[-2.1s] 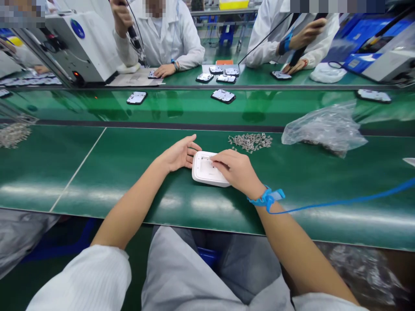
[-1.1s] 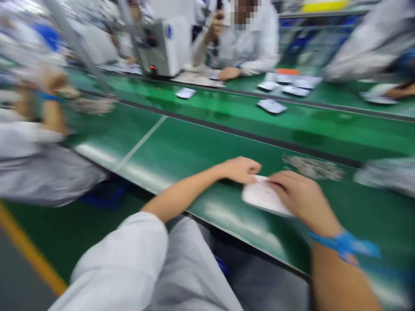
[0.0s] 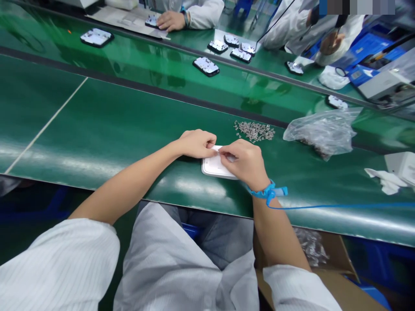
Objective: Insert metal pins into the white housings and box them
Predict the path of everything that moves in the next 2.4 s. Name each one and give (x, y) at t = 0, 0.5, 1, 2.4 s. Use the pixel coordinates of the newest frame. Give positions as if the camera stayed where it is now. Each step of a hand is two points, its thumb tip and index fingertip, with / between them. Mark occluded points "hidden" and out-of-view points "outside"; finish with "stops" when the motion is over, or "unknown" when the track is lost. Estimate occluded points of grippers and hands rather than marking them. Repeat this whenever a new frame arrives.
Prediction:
right hand: (224, 154)/(218, 154) (225, 150)/(220, 148) (222, 150)/(221, 153) (233, 153)/(228, 148)

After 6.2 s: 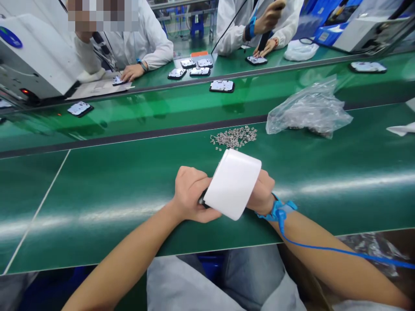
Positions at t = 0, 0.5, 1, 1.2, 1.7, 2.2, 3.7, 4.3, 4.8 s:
white plastic housing: (233, 183) (232, 205) (237, 170) (228, 166) (226, 159) (234, 190) (227, 198) stops
left hand: (221, 200)/(215, 184) (210, 190)/(216, 194) (228, 205)/(222, 184) (228, 202)/(221, 172) (213, 186)/(225, 173) (212, 191)/(221, 192) (216, 184)/(214, 184) (209, 186)/(203, 189) (215, 186)/(203, 189)

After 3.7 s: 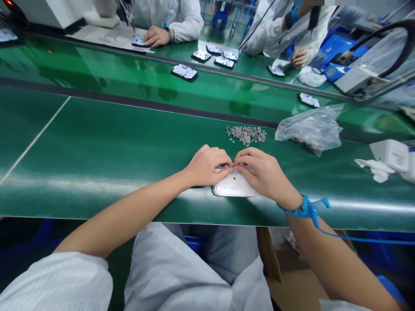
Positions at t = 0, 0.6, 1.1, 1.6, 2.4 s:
left hand: (229, 168)/(225, 168) (219, 169)/(214, 170) (225, 170)/(214, 170) (224, 171)/(214, 169) (226, 174)/(216, 170)
right hand: (237, 165)/(235, 169) (230, 170)/(232, 173) (236, 172)/(235, 175) (234, 175)/(230, 181) (235, 172)/(232, 167)

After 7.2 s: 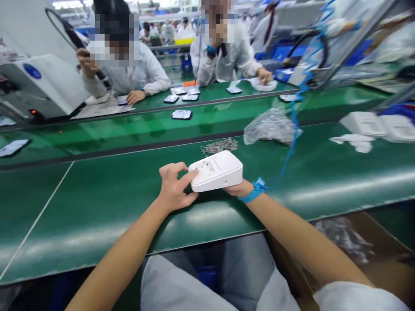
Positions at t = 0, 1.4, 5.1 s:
white plastic housing: (216, 171) (211, 168) (199, 176)
left hand: (195, 183)/(196, 173) (197, 182)/(199, 178) (201, 190)/(192, 173)
right hand: (208, 181)/(204, 167) (194, 180)/(199, 181) (200, 174)/(205, 174)

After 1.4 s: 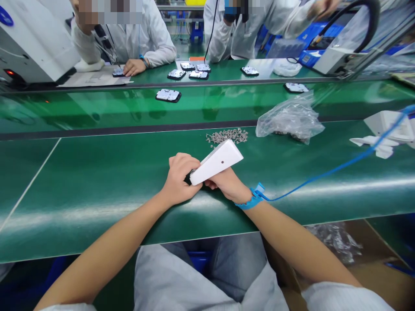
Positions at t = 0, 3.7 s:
white plastic housing: (217, 162) (201, 169)
left hand: (200, 176)/(202, 171) (202, 184)/(194, 165)
right hand: (196, 174)/(201, 174) (202, 166)/(208, 167)

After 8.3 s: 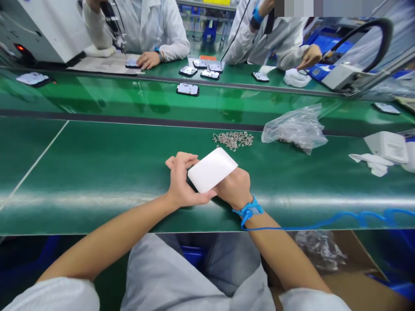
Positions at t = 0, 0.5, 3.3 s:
left hand: (217, 196)/(196, 158) (216, 200)/(198, 157) (206, 178)/(213, 168)
right hand: (209, 172)/(216, 177) (211, 171)/(220, 170) (233, 141)/(235, 140)

